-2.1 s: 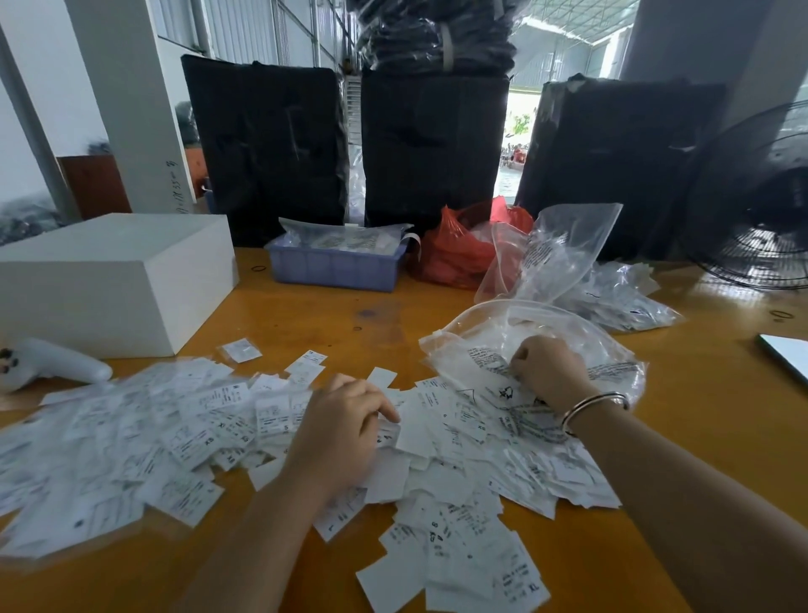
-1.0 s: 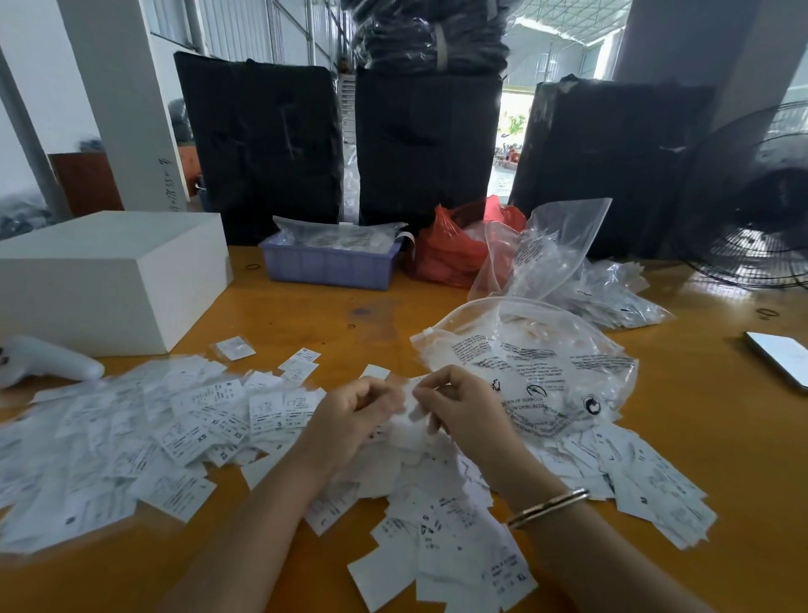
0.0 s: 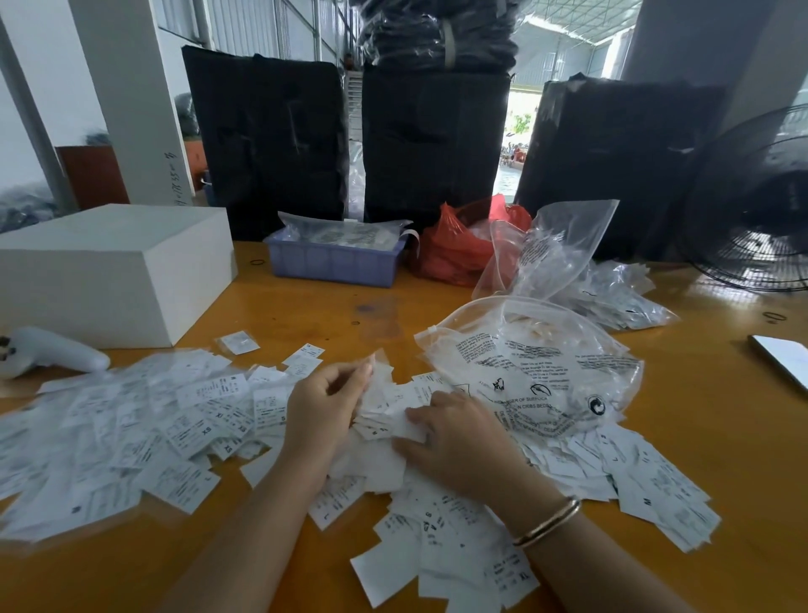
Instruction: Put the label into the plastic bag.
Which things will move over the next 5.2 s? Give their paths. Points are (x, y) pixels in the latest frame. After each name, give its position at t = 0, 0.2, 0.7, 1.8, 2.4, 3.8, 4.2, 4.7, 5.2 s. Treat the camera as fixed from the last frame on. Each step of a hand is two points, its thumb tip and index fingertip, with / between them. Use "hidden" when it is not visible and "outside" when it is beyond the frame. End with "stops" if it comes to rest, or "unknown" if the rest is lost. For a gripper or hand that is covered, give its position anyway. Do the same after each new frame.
small clear plastic bag: (372, 383) (372, 384) (389, 392) (396, 388) (398, 390) (397, 389) (403, 390) (413, 391) (366, 383)
white printed label: hidden (418, 416) (445, 375) (450, 371) (449, 373) (446, 378) (440, 385) (421, 388) (366, 383)
left hand: (368, 361)/(371, 369) (369, 366)/(375, 371) (397, 386)/(392, 386) (411, 391)/(408, 387) (414, 395)/(409, 390) (412, 392)/(407, 391) (410, 390)/(409, 388) (414, 394)/(412, 382) (373, 367)/(373, 358)
right hand: (392, 428)/(405, 414) (413, 410)/(441, 439) (439, 385)/(454, 388) (441, 365)/(448, 387) (438, 371)/(439, 387) (436, 375)/(443, 387) (433, 386)/(438, 398) (435, 380)/(434, 369) (451, 408)/(423, 367)

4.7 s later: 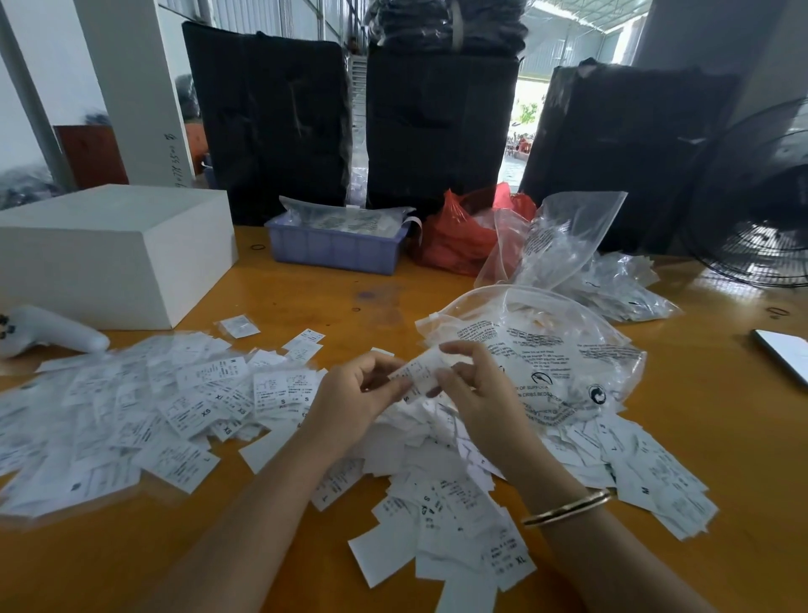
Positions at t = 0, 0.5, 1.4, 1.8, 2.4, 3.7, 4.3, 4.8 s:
small clear plastic bag: (414, 377) (366, 367) (261, 390) hidden hidden hidden hidden hidden
white printed label: (422, 373) (366, 367) (261, 390) hidden hidden hidden hidden hidden
small clear plastic bag: hidden hidden (410, 389) (373, 353) (393, 365) (405, 371) (402, 369) (419, 381)
white printed label: hidden hidden hidden hidden (445, 371) (449, 356) (441, 368) (434, 383)
left hand: (415, 380)/(413, 368) (374, 352)/(374, 343) (405, 376)/(410, 384) (361, 359)/(358, 345) (380, 361)/(392, 353) (396, 360)/(416, 363) (397, 352)/(414, 363) (404, 364)/(411, 370)
right hand: (436, 366)/(435, 355) (452, 395)/(424, 353) (426, 376)/(427, 354) (398, 405)/(401, 382) (453, 363)/(451, 358) (443, 360)/(446, 358) (435, 367)/(436, 365) (454, 383)/(435, 388)

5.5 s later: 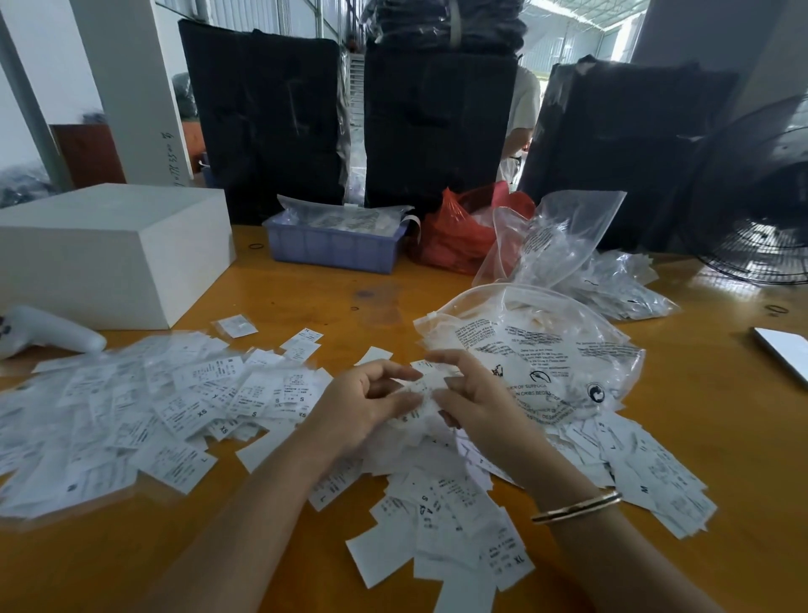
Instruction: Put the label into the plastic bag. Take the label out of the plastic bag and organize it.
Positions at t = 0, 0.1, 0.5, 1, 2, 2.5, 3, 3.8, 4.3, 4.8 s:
small clear plastic bag: (420, 391) (418, 389) (392, 409) (335, 358) (283, 388) stops
white printed label: (425, 388) (421, 389) (391, 413) (334, 359) (283, 388) stops
small clear plastic bag: hidden hidden hidden hidden (463, 351) (409, 387) (375, 361) (394, 382) (401, 388) (403, 385)
white printed label: hidden hidden hidden hidden hidden hidden hidden (447, 350) (449, 366) (444, 368)
left hand: (424, 392)/(422, 374) (417, 385)/(416, 366) (410, 377)/(409, 362) (339, 341)/(334, 303) (422, 383)/(426, 361) (407, 381)/(397, 383) (377, 352)/(384, 346) (421, 387)/(404, 381) (429, 395)/(411, 377) (428, 394)/(411, 377)
right hand: (433, 388)/(420, 362) (425, 377)/(433, 357) (404, 393)/(395, 389) (482, 325)/(473, 313) (467, 339)/(474, 341) (416, 367)/(423, 376) (393, 408)/(393, 379) (462, 366)/(453, 338) (436, 367)/(440, 363) (433, 370)/(438, 368)

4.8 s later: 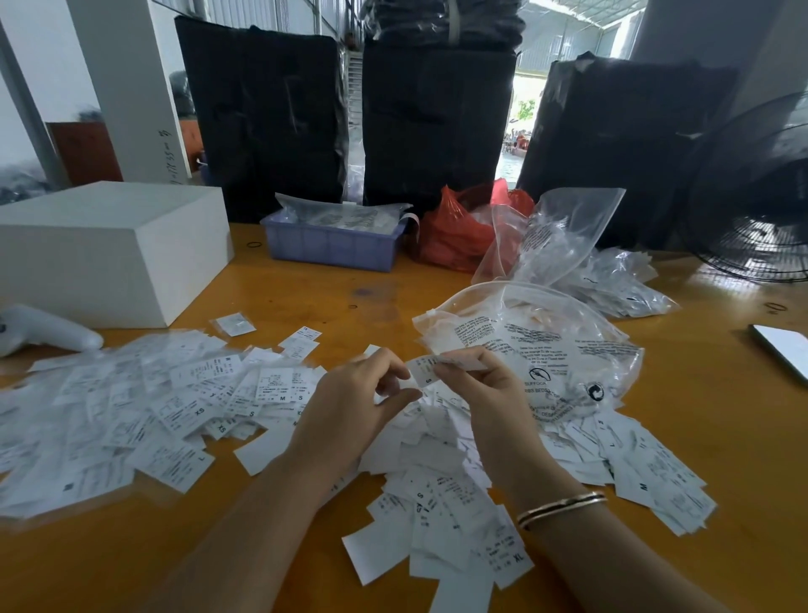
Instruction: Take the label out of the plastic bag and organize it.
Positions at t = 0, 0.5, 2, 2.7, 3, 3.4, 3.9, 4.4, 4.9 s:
small clear plastic bag: (401, 383) (406, 380) (420, 382) (400, 401) (414, 393) (299, 358) (287, 370) (274, 383) (274, 383)
white printed label: (443, 365) (443, 367) (434, 378) (400, 401) (414, 393) (299, 358) (287, 370) (274, 383) (274, 383)
small clear plastic bag: hidden hidden hidden hidden hidden hidden hidden (490, 324) (400, 378)
left hand: (427, 392)/(410, 375) (418, 383)/(410, 364) (417, 377)/(412, 361) (413, 359)/(410, 351) (413, 380)/(411, 374) (291, 345)/(285, 333) (334, 365)/(341, 357) (405, 361)/(410, 358) (391, 363)/(394, 365)
right hand: (431, 367)/(437, 365) (429, 372)/(431, 365) (416, 382)/(415, 380) (407, 394)/(401, 375) (436, 376)/(428, 365) (495, 326)/(480, 312) (534, 342)/(534, 349) (493, 301)/(500, 308) (415, 374)/(424, 362)

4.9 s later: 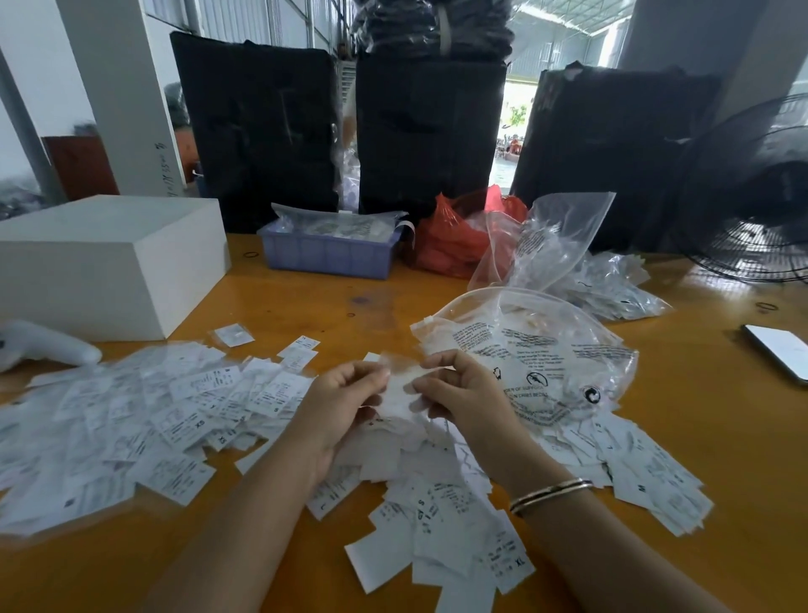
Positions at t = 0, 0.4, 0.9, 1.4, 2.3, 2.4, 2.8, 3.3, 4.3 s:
small clear plastic bag: (399, 386) (395, 381) (378, 369) (344, 355) (376, 359) (380, 364) (388, 369) (408, 387) (411, 391)
white printed label: hidden hidden hidden hidden (420, 378) (425, 367) (442, 353) (455, 360) (447, 377)
left hand: (390, 371)/(393, 373) (370, 357)/(375, 364) (361, 359)/(367, 361) (341, 349)/(342, 342) (385, 355)/(374, 357) (390, 360)/(380, 359) (392, 362)/(392, 354) (410, 383)/(418, 387) (414, 389)/(425, 401)
right hand: (414, 381)/(422, 369) (424, 387)/(419, 355) (408, 382)/(404, 360) (438, 366)/(432, 400) (433, 367)/(422, 373) (438, 362)/(430, 375) (453, 365)/(453, 356) (476, 350)/(470, 349) (470, 363)/(460, 365)

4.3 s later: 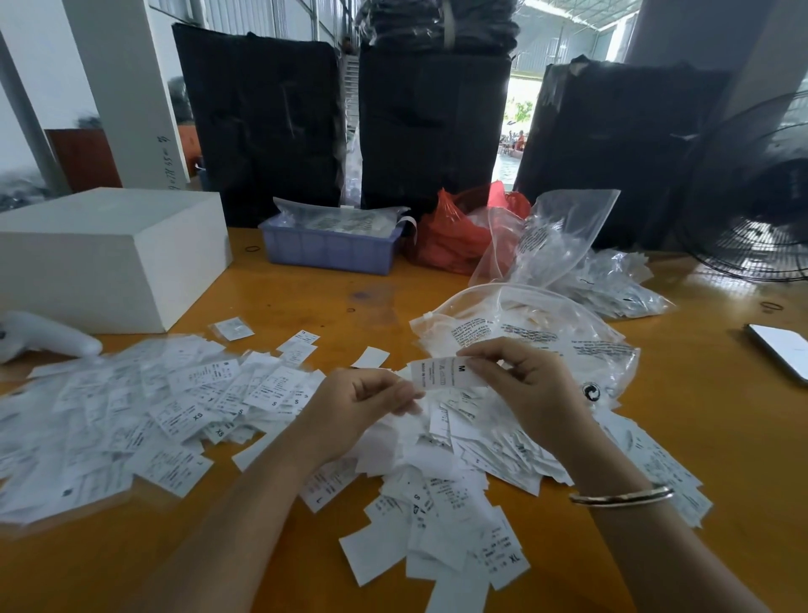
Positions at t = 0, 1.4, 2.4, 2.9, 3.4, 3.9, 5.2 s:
small clear plastic bag: (407, 386) hidden (263, 391) stops
white printed label: (444, 373) hidden (263, 391) stops
small clear plastic bag: hidden (434, 414) (346, 340) (380, 370) (393, 377) (397, 386) (412, 391)
white printed label: hidden hidden (403, 373) (430, 360) (420, 378) (459, 345) (424, 383)
left hand: (411, 385)/(422, 397) (292, 352)/(279, 329) (346, 337)/(350, 338) (395, 371)/(390, 360) (389, 360)/(397, 358) (413, 386)/(404, 387) (418, 383)/(421, 379)
right hand: (468, 359)/(458, 360) (442, 390)/(435, 355) (407, 364)/(401, 370) (441, 372)/(425, 348) (424, 371)/(414, 365) (451, 353)/(465, 323) (430, 382)/(408, 350)

